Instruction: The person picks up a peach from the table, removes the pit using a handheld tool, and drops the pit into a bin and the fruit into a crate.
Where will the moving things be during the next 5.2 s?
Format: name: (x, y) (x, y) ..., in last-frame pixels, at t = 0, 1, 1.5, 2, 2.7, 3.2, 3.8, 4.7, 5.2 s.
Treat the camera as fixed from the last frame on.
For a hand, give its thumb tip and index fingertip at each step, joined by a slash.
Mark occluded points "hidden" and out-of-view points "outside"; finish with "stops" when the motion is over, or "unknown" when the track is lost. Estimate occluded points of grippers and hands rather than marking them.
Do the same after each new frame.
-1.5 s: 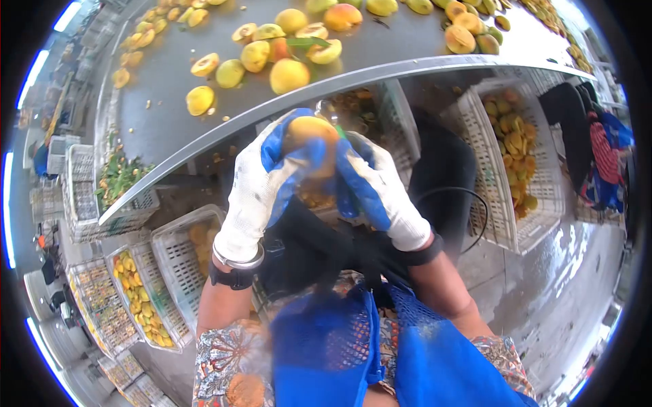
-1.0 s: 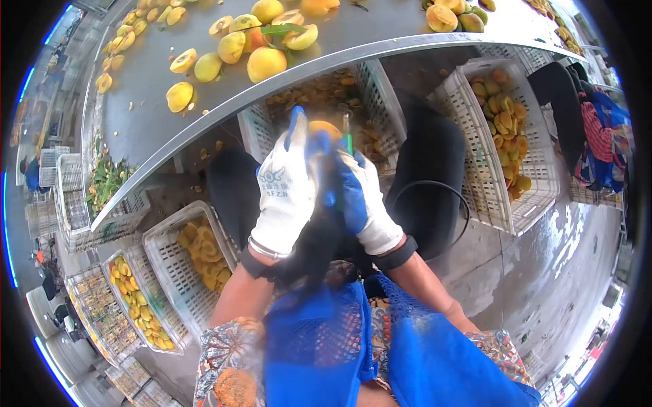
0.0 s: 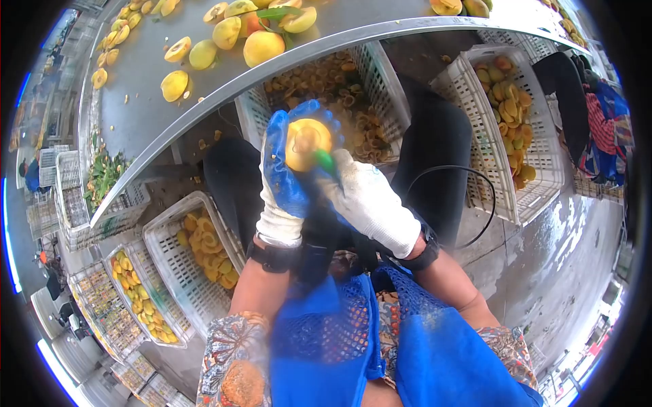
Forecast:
green-handled pitting tool: (324, 160) (315, 191) (321, 171) (342, 150) (348, 168) (355, 140) (375, 166) (325, 166) (322, 178)
orange-yellow peach half: (307, 143) (313, 174) (322, 152) (294, 158) hidden hidden hidden hidden hidden
yellow peach half: (175, 85) (175, 85) (175, 85) (175, 85) (175, 85) (158, 88) (296, 136) (303, 147) (306, 160)
peach pit with yellow flesh: hidden hidden hidden (333, 127) (337, 160) (342, 119) hidden hidden hidden
left hand: (274, 117)/(316, 108) (315, 131)/(331, 153) (297, 117)/(325, 123) (261, 130)/(293, 122) (141, 140)/(127, 134) (160, 95)/(152, 82) (266, 118)/(305, 111) (280, 121)/(307, 114) (274, 124)/(319, 135)
right hand: (319, 183)/(334, 170) (326, 195)/(317, 225) (335, 174)/(323, 190) (330, 164)/(333, 159) (350, 181)/(358, 163) (352, 156)/(365, 148) (389, 149)/(366, 173) (324, 190)/(338, 169) (322, 202)/(335, 189)

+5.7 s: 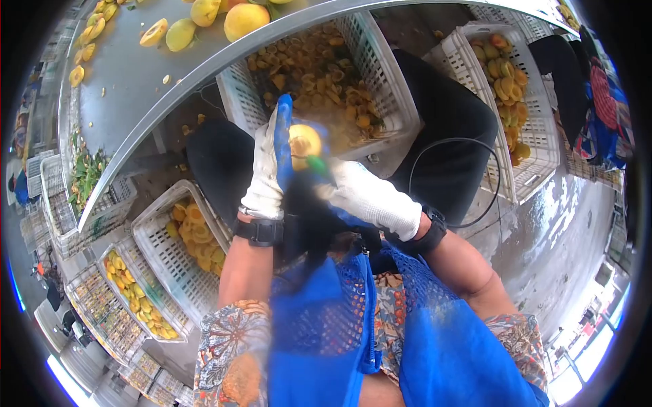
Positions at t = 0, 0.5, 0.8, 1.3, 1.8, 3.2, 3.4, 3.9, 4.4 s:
green-handled pitting tool: (315, 164) (313, 169) (307, 155) (319, 145) (331, 138) (347, 124) (341, 124) (344, 114) (287, 125)
yellow peach half: (303, 146) (305, 148) (306, 134) (316, 127) (330, 121) (161, 187) (146, 232) hidden hidden
greenish-yellow peach half: (181, 35) (181, 35) (181, 35) (181, 35) (181, 35) (181, 35) (181, 35) (178, 35) (229, 114)
left hand: (276, 102)/(306, 118) (292, 104)/(320, 123) (291, 84)/(323, 107) (289, 92)/(323, 100) (309, 85)/(337, 97) (139, 162)/(159, 150) (121, 190)/(109, 186) (186, 35)/(172, 22) (180, 104)/(236, 74)
right hand: (314, 187)/(325, 190) (309, 184)/(311, 207) (321, 161)/(311, 192) (333, 149)/(326, 168) (343, 138)/(337, 150) (345, 138)/(359, 132) (337, 135)/(352, 127) (338, 123)/(350, 119) (282, 152)/(294, 130)

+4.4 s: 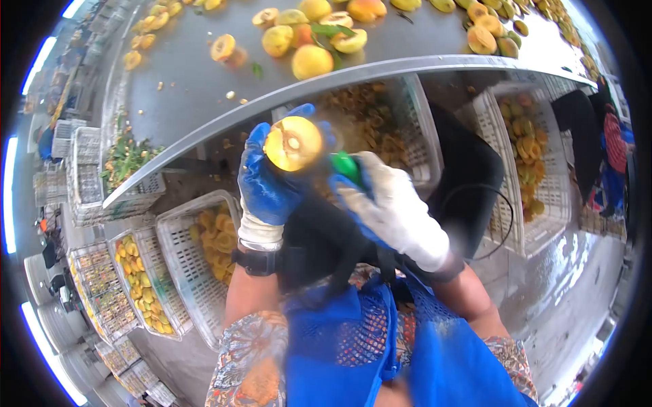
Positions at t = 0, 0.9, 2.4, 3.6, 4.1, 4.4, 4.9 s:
green-handled pitting tool: (344, 165) (352, 204) (380, 166) (377, 157) (383, 152) (391, 148) (365, 164)
greenish-yellow peach half: (293, 143) (346, 182) (330, 169) hidden hidden hidden hidden
yellow peach half: (223, 48) (223, 48) (223, 48) (223, 48) (225, 47) (227, 30) (302, 139)
left hand: (256, 125)/(304, 111) (333, 146)/(362, 163) (306, 137)/(335, 141) (362, 142)/(358, 122) (222, 43)/(211, 38) (227, 26)/(226, 26) (271, 118)/(303, 102)
right hand: (337, 186)/(348, 169) (344, 219)/(344, 232) (388, 172)/(368, 193) (375, 168)/(387, 167) (377, 161)/(385, 155) (385, 162)/(392, 153) (356, 182)/(366, 175)

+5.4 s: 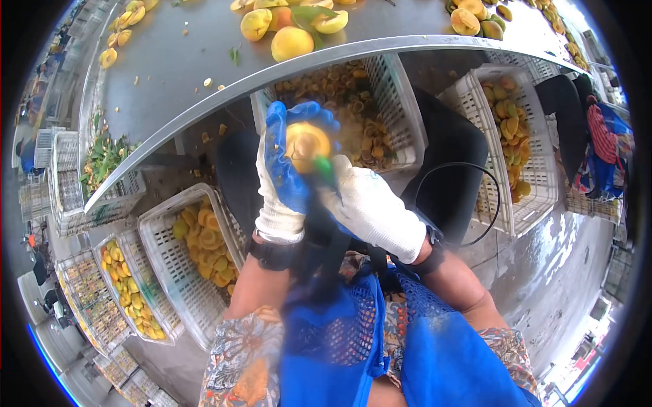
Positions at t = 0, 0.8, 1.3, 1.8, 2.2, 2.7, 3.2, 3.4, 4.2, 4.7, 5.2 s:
green-handled pitting tool: (323, 167) (320, 178) (324, 179) (325, 186) (332, 187) (336, 188) (337, 187) (339, 181) (361, 144) (368, 150) (372, 143)
yellow peach half: (307, 146) (313, 159) (314, 163) (318, 172) (319, 171) (325, 173) (328, 177) (332, 167) (188, 209) hidden hidden
yellow peach half: (256, 24) (256, 24) (256, 24) (256, 24) (256, 24) (256, 24) (256, 24) (256, 24) (256, 24) (256, 24) (232, 58)
left hand: (273, 112)/(313, 107) (288, 124)/(319, 131) (299, 126)/(322, 134) (314, 141)/(326, 144) (313, 129)/(337, 147) (339, 125)/(349, 153) (338, 128)/(350, 154) (332, 117)/(349, 136) (160, 179)/(170, 169) (259, 28)/(230, 12) (207, 40)/(238, 28)
right hand: (321, 191)/(334, 174) (318, 200)/(330, 190) (324, 200)/(335, 192) (324, 206)/(333, 196) (330, 200)/(327, 218) (341, 193)/(335, 217) (347, 195)/(339, 216) (347, 190)/(337, 210) (354, 155)/(367, 160) (361, 162)/(375, 163) (365, 155)/(376, 152)

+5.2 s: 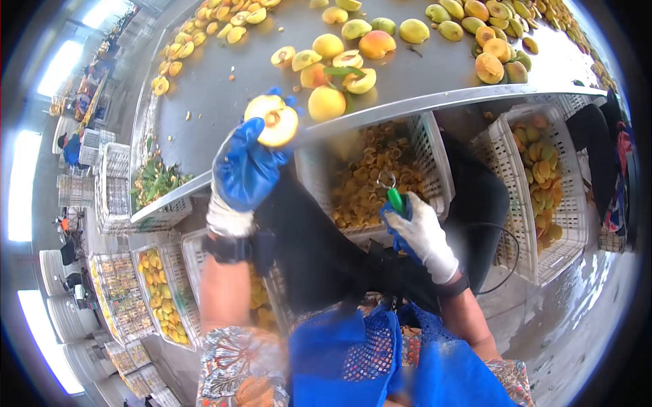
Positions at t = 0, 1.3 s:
green-handled pitting tool: (395, 199) (351, 238)
yellow peach half: (271, 120) (343, 215)
left hand: (246, 114)/(273, 97) (330, 178)/(358, 196)
right hand: (387, 212)/(399, 207) (349, 251)/(344, 267)

